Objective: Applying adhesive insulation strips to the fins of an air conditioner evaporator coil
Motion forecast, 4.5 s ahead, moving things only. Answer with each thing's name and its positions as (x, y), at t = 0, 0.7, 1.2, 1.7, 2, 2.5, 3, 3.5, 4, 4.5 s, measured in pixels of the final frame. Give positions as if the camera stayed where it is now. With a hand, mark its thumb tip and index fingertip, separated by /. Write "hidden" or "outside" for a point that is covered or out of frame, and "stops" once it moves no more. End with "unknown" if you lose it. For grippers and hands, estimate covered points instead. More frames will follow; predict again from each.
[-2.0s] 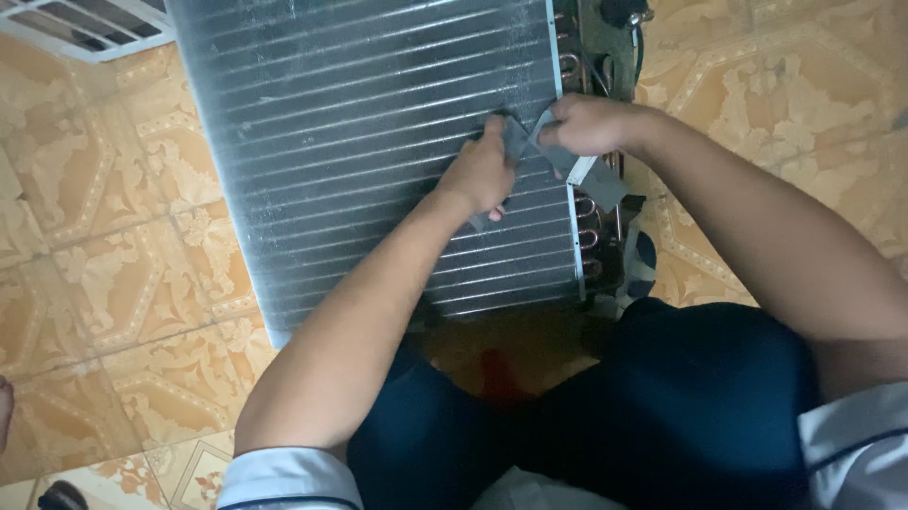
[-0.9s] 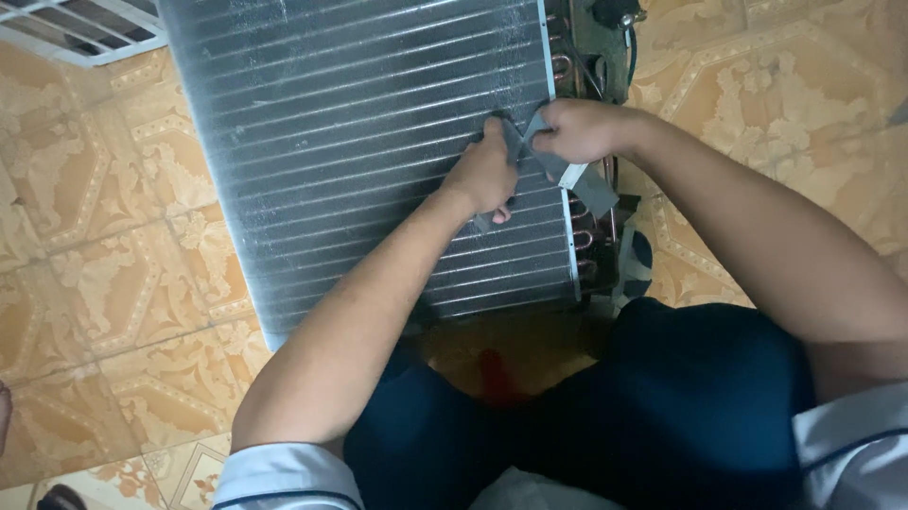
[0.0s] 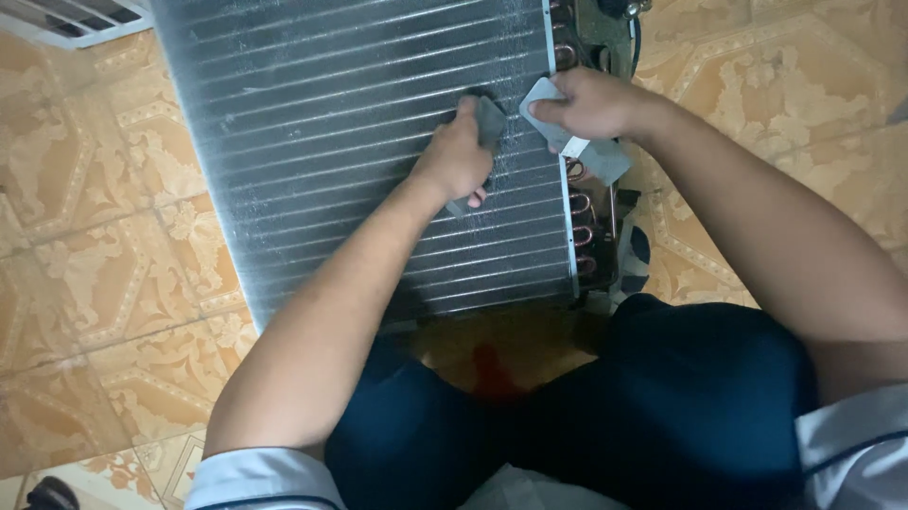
plain grey flat strip: (484, 142) (484, 140) (484, 141) (488, 141) (468, 115) (484, 132) (486, 131) (486, 130) (456, 127) (423, 151)
grey flat strip with white band: (573, 142) (558, 145) (551, 147) (541, 155) (545, 136) (548, 144) (543, 147) (538, 147) (539, 122) (519, 129)
left hand: (481, 150)/(478, 109) (474, 152)/(475, 104) (475, 149)/(474, 113) (478, 149)/(473, 102) (466, 125)/(468, 80) (478, 138)/(474, 96) (476, 139)/(481, 105) (476, 139)/(479, 100) (454, 138)/(454, 85) (421, 178)/(420, 120)
right hand: (539, 114)/(537, 115) (539, 121)/(533, 118) (531, 123)/(533, 124) (527, 125)/(529, 132) (530, 106)/(522, 103) (529, 116)/(530, 119) (527, 116)/(528, 122) (525, 116)/(528, 117) (521, 91)/(512, 88) (503, 110)/(491, 92)

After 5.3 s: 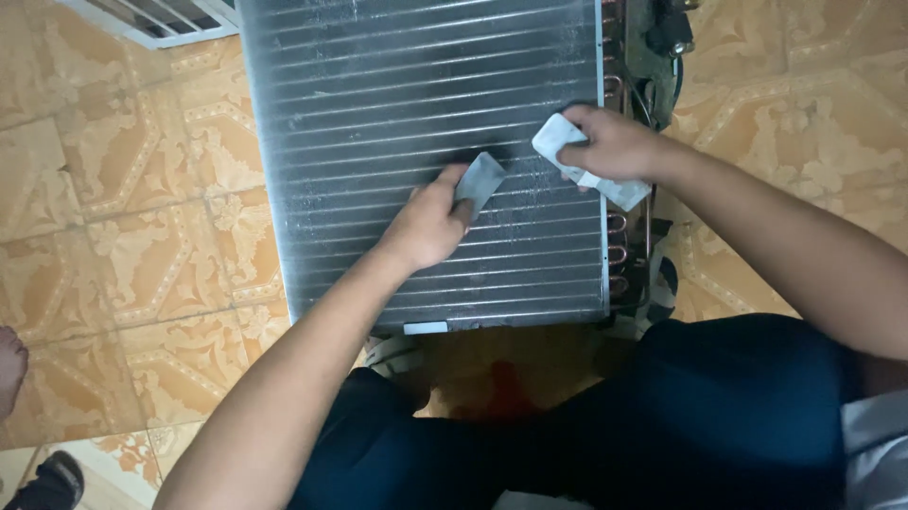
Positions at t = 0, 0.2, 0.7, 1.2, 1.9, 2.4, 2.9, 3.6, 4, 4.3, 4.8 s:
plain grey flat strip: (472, 194) (466, 177) (497, 147) (504, 187) (508, 182) (511, 207) (518, 218) stops
grey flat strip with white band: (587, 173) (595, 184) (582, 173) (606, 190) (606, 196) (605, 206) (598, 213) (593, 214) (592, 215) (589, 218) (582, 221)
left hand: (467, 207)/(475, 175) (465, 196)/(463, 164) (498, 157)/(509, 131) (520, 189)/(520, 181) (519, 176)/(524, 153) (527, 197)/(525, 180) (525, 201)/(524, 175) (533, 202)/(528, 170) stops
right hand: (567, 160)/(560, 143) (565, 179)/(567, 153) (606, 198)/(568, 153) (586, 190)/(583, 176) (577, 186)/(567, 178) (568, 189)/(565, 189) (566, 192)/(562, 195) (563, 191)/(561, 183) (563, 193)/(564, 186) (560, 196)/(561, 194) (559, 195)/(558, 203)

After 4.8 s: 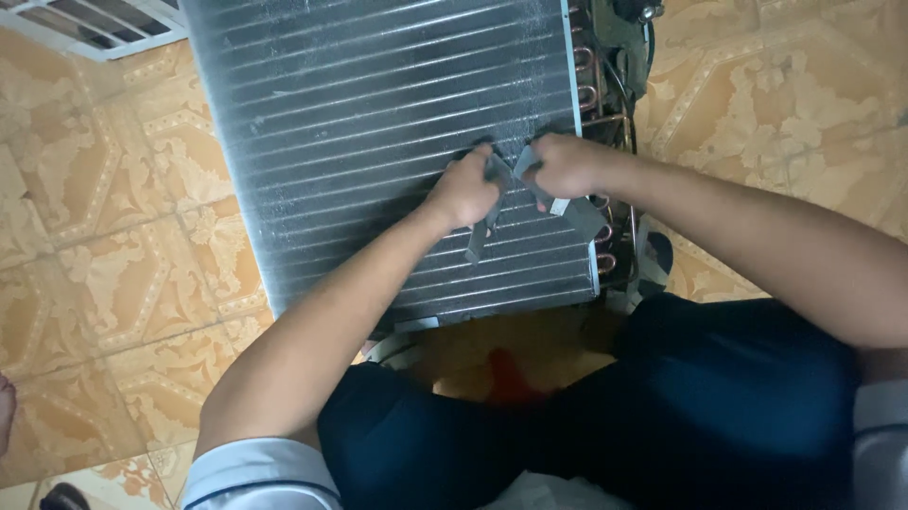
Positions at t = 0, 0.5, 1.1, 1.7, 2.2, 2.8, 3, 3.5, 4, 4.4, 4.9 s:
left hand: (498, 185)/(493, 152) (500, 182)/(493, 154) (500, 184)/(489, 157) (500, 185)/(494, 159) (515, 191)/(509, 179) (509, 193)/(502, 173) (506, 195)/(499, 173) (498, 194)/(492, 167) (503, 193)/(501, 172) (503, 195)/(498, 166) (500, 183)/(491, 155)

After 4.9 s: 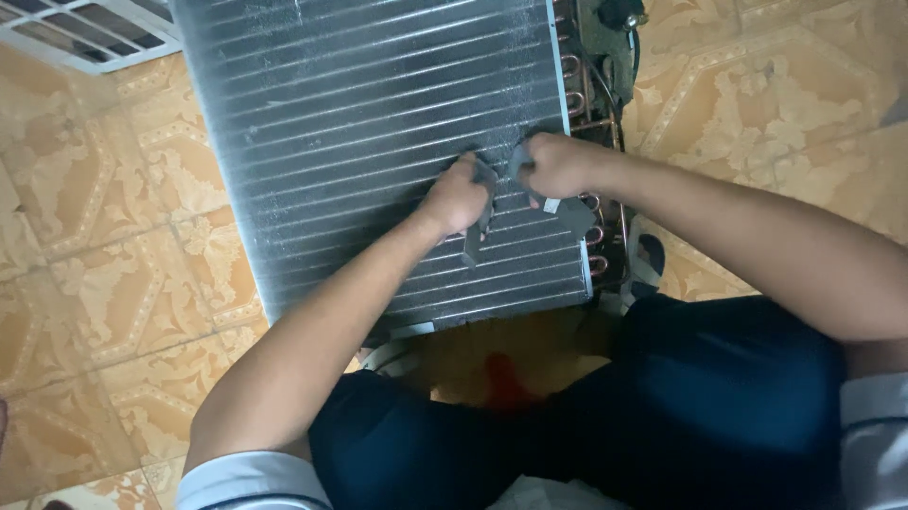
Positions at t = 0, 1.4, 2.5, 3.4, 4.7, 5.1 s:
plain grey flat strip: (482, 211) (490, 211) (472, 198) (477, 203) (444, 166) (479, 204)
grey flat strip with white band: (550, 201) (546, 208) (550, 198) (547, 198) (555, 158) (550, 187)
left hand: (489, 190)/(480, 162) (497, 190)/(485, 158) (488, 180)/(487, 165) (490, 187)/(489, 172) (446, 143)/(456, 126) (493, 184)/(491, 167)
right hand: (521, 172)/(530, 190) (521, 180)/(522, 190) (518, 176)/(518, 174) (515, 173)/(517, 182) (531, 138)/(528, 125) (521, 169)/(517, 162)

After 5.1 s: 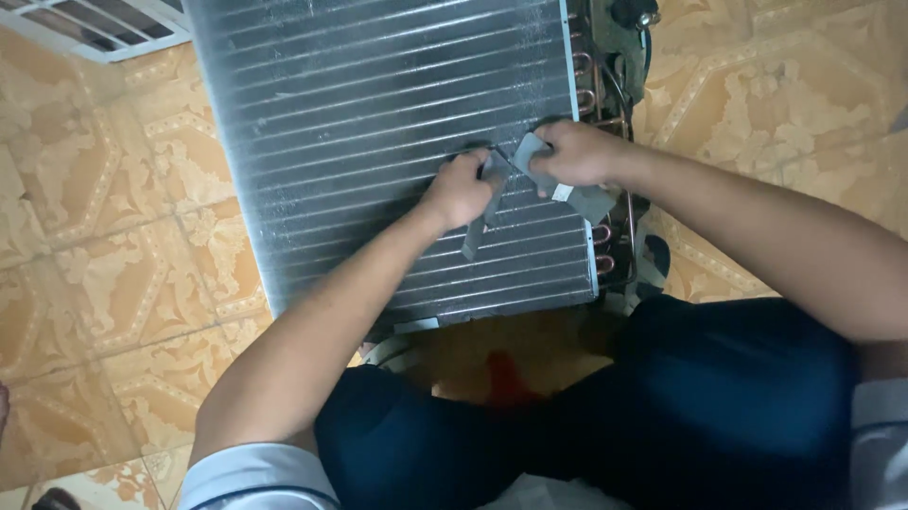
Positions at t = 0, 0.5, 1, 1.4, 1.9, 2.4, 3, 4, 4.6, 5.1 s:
plain grey flat strip: (488, 203) (489, 198) (491, 196) (494, 196) (483, 186) (487, 156) (484, 155) (509, 136) (458, 137) (462, 146)
grey flat strip with white band: (560, 187) (552, 187) (547, 192) (550, 192) (562, 122) (572, 104) (569, 108) (563, 71) (573, 75) (585, 111)
left hand: (503, 183)/(501, 166) (498, 175)/(492, 157) (500, 172)/(489, 152) (506, 170)/(502, 156) (487, 167)/(490, 149) (494, 154)/(491, 128) (493, 153)/(485, 119) (486, 163)/(499, 114) (494, 141)/(469, 120) (490, 146)/(496, 120)
right hand: (532, 168)/(528, 161) (527, 166)/(526, 161) (523, 170)/(526, 165) (527, 169)/(525, 169) (557, 93)/(552, 79) (560, 81)/(564, 58) (556, 87)/(550, 35) (552, 90)/(547, 64) (540, 86)/(552, 77) (563, 125)/(552, 96)

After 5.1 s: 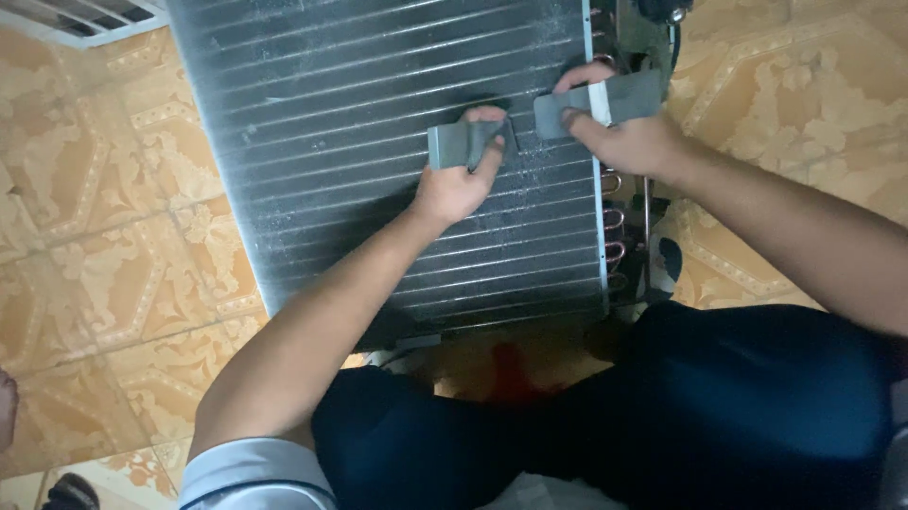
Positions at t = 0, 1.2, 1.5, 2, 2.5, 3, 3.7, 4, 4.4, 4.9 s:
plain grey flat strip: (465, 144) (474, 150) (467, 145) (466, 145) (473, 155) (472, 153) (475, 158) (478, 154) (483, 159) (492, 165)
grey flat strip with white band: (597, 105) (581, 139) (588, 131) (582, 139) (577, 143) stops
left hand: (495, 143)/(501, 116) (507, 157)/(503, 125) (501, 152)/(499, 125) (499, 156)/(497, 130) (505, 161)/(503, 131) (502, 160)/(498, 127) (501, 163)/(499, 132) (502, 164)/(502, 132) (505, 163)/(504, 135) (513, 168)/(509, 139)
right hand: (573, 119)/(561, 89) (551, 156)/(547, 122) (567, 152)/(550, 119) (555, 155)/(543, 124) (547, 158)/(542, 126) (551, 159)/(542, 123) (549, 158)/(542, 126) (552, 159)/(541, 130) (552, 152)/(539, 133) (543, 159)/(540, 135)

